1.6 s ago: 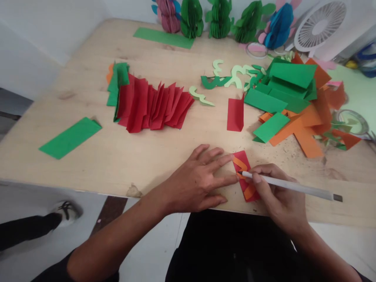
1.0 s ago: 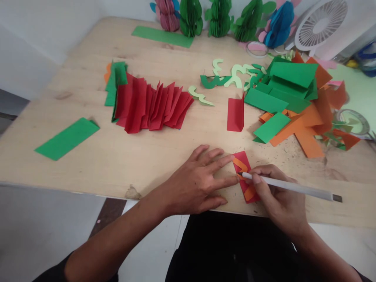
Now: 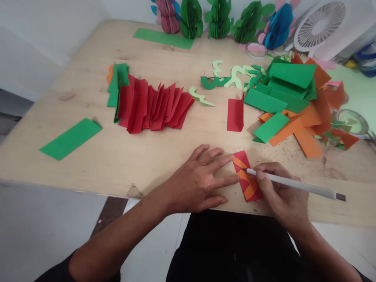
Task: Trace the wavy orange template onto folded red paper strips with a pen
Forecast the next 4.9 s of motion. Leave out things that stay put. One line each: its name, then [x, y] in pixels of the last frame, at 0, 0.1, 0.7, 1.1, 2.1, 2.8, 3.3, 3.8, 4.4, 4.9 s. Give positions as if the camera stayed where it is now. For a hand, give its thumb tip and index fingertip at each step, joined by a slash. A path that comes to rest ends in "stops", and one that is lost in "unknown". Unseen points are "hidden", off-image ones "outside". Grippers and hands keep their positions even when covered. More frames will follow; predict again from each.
white pen: [294, 183] [294, 183] [298, 219] [282, 224] [294, 222] [293, 196] [293, 197] [301, 202] [301, 204] [306, 212]
left hand: [226, 200]/[238, 181] [226, 199]/[238, 181] [226, 200]/[238, 181] [229, 203]/[241, 182] [235, 221]/[245, 197] [234, 219]/[245, 196] [234, 220]/[245, 196] [234, 219]/[245, 197] [234, 218]/[246, 198] [232, 216]/[248, 198]
right hand: [257, 172]/[255, 174] [257, 172]/[255, 174] [265, 193]/[256, 182] [260, 200]/[252, 191] [266, 200]/[257, 190] [260, 186]/[256, 185] [260, 187]/[256, 186] [266, 189]/[263, 188] [267, 191]/[264, 190] [270, 194]/[265, 196]

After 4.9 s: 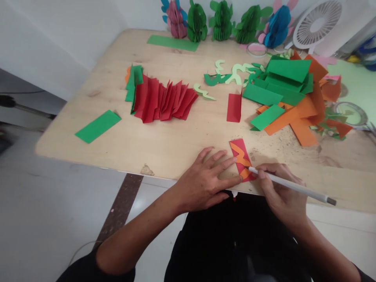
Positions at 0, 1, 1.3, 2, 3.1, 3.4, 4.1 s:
white pen: [291, 185] [285, 191] [301, 187] [320, 187] [305, 189] [302, 188] [291, 193]
wavy orange paper template: [241, 160] [242, 160] [242, 160] [244, 164] [240, 162] [242, 162] [270, 174]
left hand: [228, 194]/[242, 178] [229, 194]/[242, 179] [229, 193]/[240, 180] [239, 164]/[239, 160] [230, 155]/[235, 146] [237, 151]/[232, 145] [259, 172]/[261, 173]
right hand: [260, 171]/[257, 174] [255, 178]/[253, 182] [265, 173]/[260, 171] [299, 173]/[288, 163] [295, 180]/[283, 168] [292, 180]/[281, 169] [279, 184]/[272, 176]

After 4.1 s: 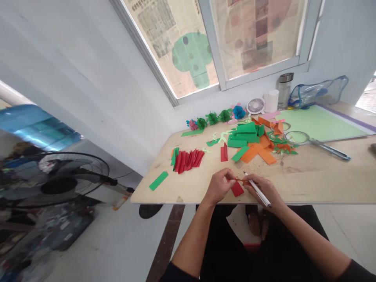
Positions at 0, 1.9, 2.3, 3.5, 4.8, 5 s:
white pen: [257, 190] [262, 188] stops
wavy orange paper template: [239, 180] [245, 174] stops
folded red paper strip: [236, 187] hidden [224, 151] [222, 150] [222, 155] [222, 154]
folded red paper strip: [224, 153] hidden hidden [229, 175] stops
right hand: [245, 184]/[244, 182] [249, 178]/[249, 179] stops

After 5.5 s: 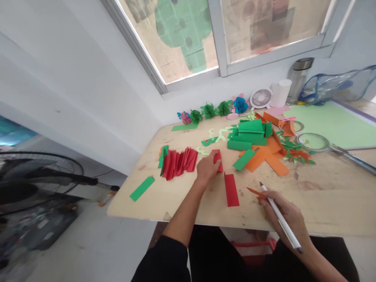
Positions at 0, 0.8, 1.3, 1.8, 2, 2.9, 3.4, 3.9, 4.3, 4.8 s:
white pen: [281, 217] [282, 214] [269, 221] [252, 208] [252, 211] [253, 216] [249, 227] stops
wavy orange paper template: [256, 193] [256, 190] [245, 196] [230, 196] [232, 195] [233, 194] [232, 192] [235, 196] stops
folded red paper strip: [231, 190] [233, 189] [234, 199] [231, 198] [231, 195] stops
left hand: [217, 160]/[217, 152] [236, 205]/[236, 199] [239, 220]/[240, 220] [232, 207]/[235, 205] [232, 204]/[235, 206] [232, 206]/[236, 208] [228, 203]/[233, 203] [223, 186]/[224, 187] [229, 184]/[230, 186] [226, 198]/[232, 192]
right hand: [262, 200]/[259, 198] [258, 199]/[259, 196] [247, 205]/[247, 205] [241, 199]/[239, 193] [243, 202]/[240, 197] [243, 201]/[241, 200] [242, 211]/[236, 210] [241, 215]/[236, 210] stops

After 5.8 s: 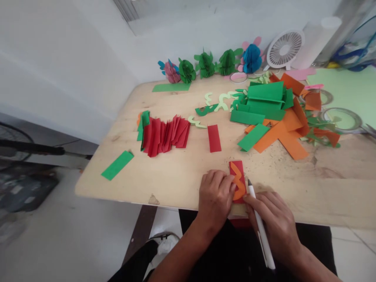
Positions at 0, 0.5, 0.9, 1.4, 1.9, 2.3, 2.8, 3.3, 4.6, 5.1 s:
white pen: [260, 225] [265, 224] [249, 198] [248, 197] [248, 196] [247, 196] [248, 196] [249, 195] [250, 195] [249, 199]
left hand: [232, 183]/[235, 181] [231, 182]/[234, 183] [232, 180]/[234, 182] [230, 182]/[232, 179] [231, 183]/[231, 177] [230, 184]/[234, 173] [230, 184]/[233, 175] [232, 185]/[234, 176] [236, 191]/[234, 177] [234, 191]/[234, 177]
right hand: [249, 209]/[242, 201] [254, 204]/[244, 197] [244, 190]/[234, 178] [243, 189]/[233, 178] [242, 189]/[233, 179] [242, 188]/[233, 180] [244, 187]/[234, 178] [242, 187]/[235, 178] [241, 191]/[234, 179] [241, 191]/[233, 181]

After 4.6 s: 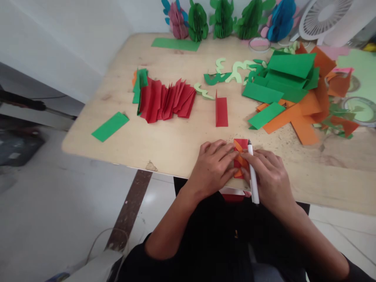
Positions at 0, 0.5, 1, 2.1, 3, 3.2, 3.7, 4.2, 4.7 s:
white pen: [253, 172] [252, 176] [251, 175] [270, 147] [270, 148] [266, 148] [266, 149] [273, 158] [279, 169]
right hand: [244, 168]/[240, 156] [245, 168]/[238, 158] [245, 167]/[238, 158] [243, 140]/[243, 142] [243, 140]/[242, 143] [242, 141]/[241, 143] [242, 142]/[241, 143] [248, 149]/[246, 149] [253, 157]/[252, 156]

